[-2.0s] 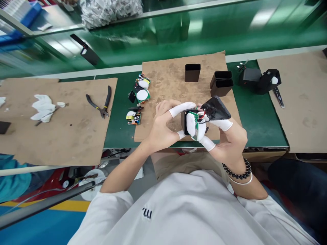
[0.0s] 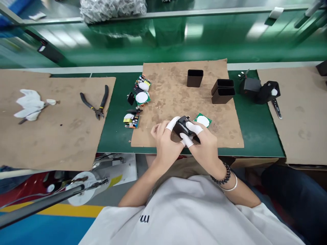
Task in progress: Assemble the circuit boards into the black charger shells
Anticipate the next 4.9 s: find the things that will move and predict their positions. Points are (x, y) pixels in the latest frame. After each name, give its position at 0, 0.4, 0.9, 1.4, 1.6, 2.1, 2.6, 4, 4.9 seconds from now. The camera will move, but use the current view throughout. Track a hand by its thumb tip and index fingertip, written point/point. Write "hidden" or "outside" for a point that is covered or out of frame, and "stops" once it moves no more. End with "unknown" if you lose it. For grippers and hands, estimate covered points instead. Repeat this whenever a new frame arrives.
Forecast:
black charger shell: (182, 128) (170, 127) (165, 129) (164, 137) (160, 137) (152, 128) (151, 130) (164, 124) (128, 51)
left hand: (181, 134)/(178, 118) (137, 126)/(124, 115) (169, 142)/(149, 114) (187, 141)/(157, 105) (187, 146)/(150, 102) (127, 117)/(147, 112) (175, 133)/(143, 113) (172, 141)/(153, 109) (181, 134)/(178, 123)
right hand: (185, 132)/(184, 123) (172, 130)/(168, 128) (167, 135)/(170, 129) (175, 126)/(169, 129) (174, 125)/(173, 130) (177, 124)/(169, 113) (186, 115)/(181, 104) (175, 138)/(173, 113) unknown

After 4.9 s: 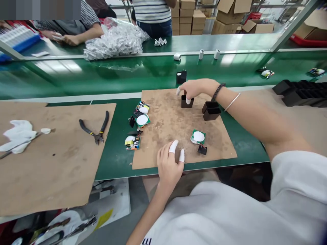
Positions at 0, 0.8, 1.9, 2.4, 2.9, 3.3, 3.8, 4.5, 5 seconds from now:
black charger shell: hidden (162, 150) (173, 151) (173, 149) (176, 156) (183, 161) (188, 163) (188, 170) (189, 168)
circuit board with wired black cap: (198, 137) (198, 138) (185, 124) (184, 123) (189, 163) (201, 168) (205, 171) (205, 181) (203, 178)
left hand: (181, 150)/(177, 140) (171, 153)/(163, 140) (179, 161)/(161, 134) (181, 158)/(171, 139) (184, 166)/(179, 142) (191, 170)/(189, 145) (196, 171)/(195, 147) (193, 176)/(196, 154) (195, 174)/(197, 153)

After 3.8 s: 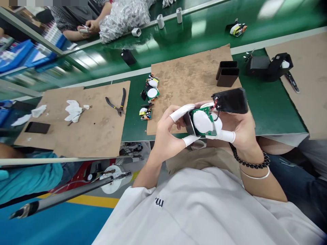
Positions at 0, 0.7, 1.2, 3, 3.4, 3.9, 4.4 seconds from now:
black charger shell: (190, 122) (189, 127) (190, 126) (192, 144) (194, 116) (194, 115) (212, 94)
circuit board with wired black cap: (203, 122) (201, 129) (202, 129) (188, 128) (201, 113) (198, 107) (217, 86)
left hand: (200, 133)/(197, 105) (197, 137)/(197, 111) (198, 135)/(199, 111) (194, 145)/(198, 134) (191, 120)/(195, 105) (198, 121)/(193, 104) (191, 125)/(179, 106)
right hand: (203, 138)/(207, 109) (201, 143)/(206, 117) (202, 138)/(205, 116) (201, 117)/(194, 96) (207, 98)/(202, 95) (204, 114)/(193, 104) (207, 110)/(204, 93)

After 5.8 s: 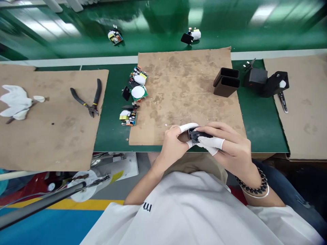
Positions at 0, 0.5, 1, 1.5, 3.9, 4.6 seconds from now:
black charger shell: (194, 136) (195, 134) (196, 123) (198, 123) (188, 132) (201, 126)
circuit board with wired black cap: (115, 37) (115, 37) (79, 20) (124, 75) stops
left hand: (193, 139)/(196, 125) (193, 142)/(196, 126) (100, 29)/(88, 24) (116, 36)/(106, 23) (185, 140)/(182, 119) (186, 139)/(182, 121)
right hand: (204, 138)/(197, 144) (202, 138)/(193, 140) (199, 129)/(194, 123) (197, 130)/(193, 118) (188, 142)/(190, 137) (199, 132)/(196, 126)

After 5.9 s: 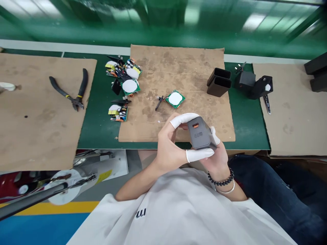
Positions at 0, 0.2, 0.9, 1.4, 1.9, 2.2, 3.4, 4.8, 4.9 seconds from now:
black charger shell: (201, 133) (190, 127) (192, 127) (197, 128) (197, 130) (191, 130) (215, 128) (211, 136) (217, 130)
left hand: (215, 149)/(198, 117) (188, 129)/(190, 116) (192, 138)/(182, 114) (202, 145)/(189, 116) (201, 142)/(193, 119) (191, 137)/(186, 118) (185, 130)/(186, 119) (210, 144)/(211, 122) (200, 137)/(202, 117)
right hand: (209, 125)/(196, 133) (214, 119)/(205, 130) (210, 124)/(208, 117) (214, 122)/(211, 117) (209, 124)/(203, 119) (204, 126)/(202, 119) (204, 129)/(213, 122) (209, 139)/(220, 129) (212, 134)/(224, 126)

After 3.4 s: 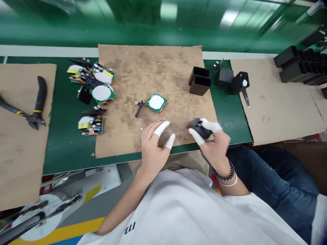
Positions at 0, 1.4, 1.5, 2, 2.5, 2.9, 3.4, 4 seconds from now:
black charger shell: (199, 129) (203, 149) (209, 141) (203, 122) (197, 171) (191, 176) (166, 137) (162, 133)
circuit board with wired black cap: hidden hidden hidden hidden hidden hidden (177, 132) (180, 121)
left hand: (169, 134)/(169, 122) (195, 146)/(193, 124) (185, 140)/(184, 119) (176, 139)/(169, 118) (200, 156)/(189, 124) (203, 169)/(184, 131) (157, 119)/(172, 123) (163, 122)/(175, 127)
right hand: (189, 131)/(196, 124) (193, 143)/(203, 131) (196, 136)/(206, 127) (195, 122)/(198, 118) (202, 139)/(189, 137) (204, 135)/(190, 136) (208, 145)/(214, 115) (176, 134)/(174, 117)

